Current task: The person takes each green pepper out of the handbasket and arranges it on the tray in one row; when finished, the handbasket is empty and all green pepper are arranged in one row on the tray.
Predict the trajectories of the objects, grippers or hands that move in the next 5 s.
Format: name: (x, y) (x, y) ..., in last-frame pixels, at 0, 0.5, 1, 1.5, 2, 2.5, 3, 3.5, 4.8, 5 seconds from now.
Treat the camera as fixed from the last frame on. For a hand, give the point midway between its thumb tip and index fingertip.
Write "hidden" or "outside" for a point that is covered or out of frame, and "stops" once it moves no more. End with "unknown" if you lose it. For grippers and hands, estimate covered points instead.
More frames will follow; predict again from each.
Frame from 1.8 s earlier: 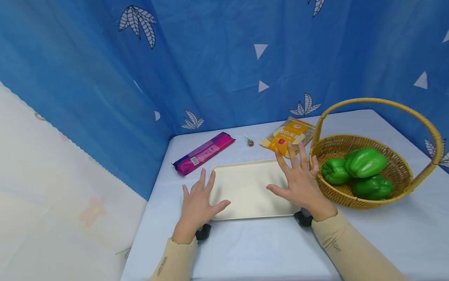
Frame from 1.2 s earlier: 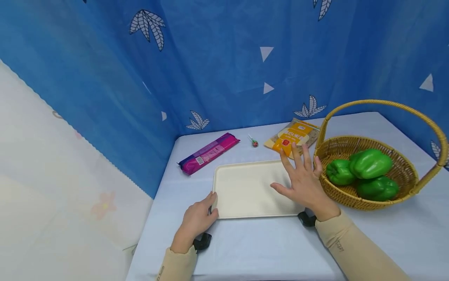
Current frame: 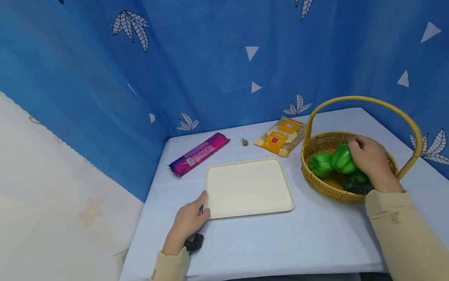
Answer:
green bell pepper: (345, 159) (343, 161) (345, 157) (345, 155) (345, 150) (346, 145) (309, 142) (231, 156) (214, 168) (216, 168)
right hand: (355, 140) (347, 145) (341, 148) (345, 144) (341, 145) (346, 136) (310, 135) (227, 153) (210, 169) (212, 167)

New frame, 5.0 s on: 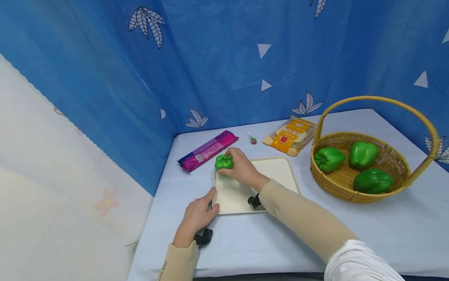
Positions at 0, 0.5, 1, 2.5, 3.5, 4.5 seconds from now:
green bell pepper: (329, 159) (329, 159) (325, 160) (326, 154) (328, 147) (334, 138)
right hand: (222, 163) (309, 132) (325, 146) (325, 146) (329, 143) (334, 134)

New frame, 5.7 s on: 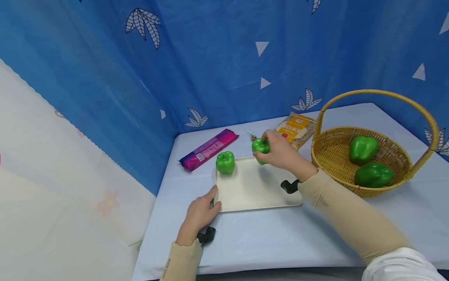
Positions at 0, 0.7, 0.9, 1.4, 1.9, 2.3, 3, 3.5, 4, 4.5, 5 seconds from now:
green bell pepper: (262, 150) (244, 157) stops
green bell pepper: (363, 149) (363, 149) (363, 149) (363, 149) (363, 149) (363, 149) (356, 153) (340, 150) (336, 151) (334, 150) (334, 148)
right hand: (259, 149) (240, 156) (240, 158) (239, 158) (246, 150) (308, 122) (352, 137) (337, 140) (343, 140) (340, 138) (334, 137)

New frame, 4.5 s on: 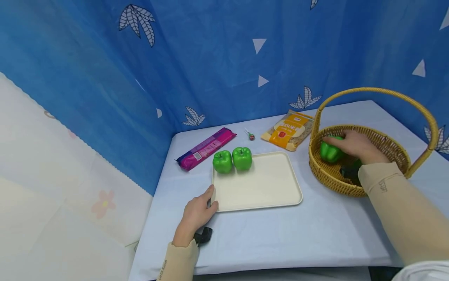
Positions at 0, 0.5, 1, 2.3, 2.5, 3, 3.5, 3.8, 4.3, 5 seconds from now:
green bell pepper: (332, 149) (331, 147) (332, 142) (337, 131) (321, 133) (267, 152) (261, 156) stops
right hand: (339, 136) (333, 136) (330, 140) (335, 128) (318, 132) (265, 152) (258, 158) (257, 159) (257, 159) (325, 138)

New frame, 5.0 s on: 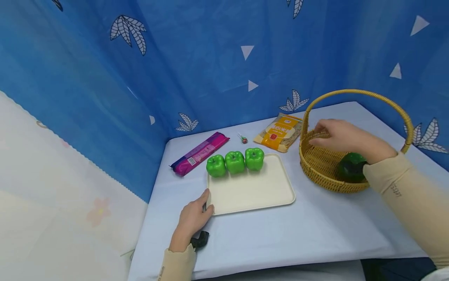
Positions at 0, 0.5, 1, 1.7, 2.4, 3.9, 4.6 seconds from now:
dark green bell pepper: (352, 168) (354, 170) (345, 165) (333, 160) (333, 158) (326, 154) (326, 153)
right hand: (313, 139) (339, 158) (329, 153) (321, 146) (323, 145) (320, 146) (323, 141)

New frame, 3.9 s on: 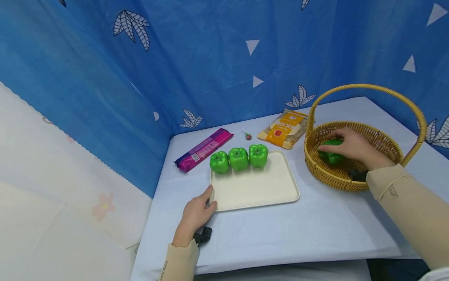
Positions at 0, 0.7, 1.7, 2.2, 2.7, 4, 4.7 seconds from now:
dark green bell pepper: (333, 151) (332, 151) (332, 146) (332, 142) (331, 143) (288, 147) (279, 153)
right hand: (326, 143) (329, 138) (340, 130) (331, 137) (333, 139) (290, 146) (281, 153)

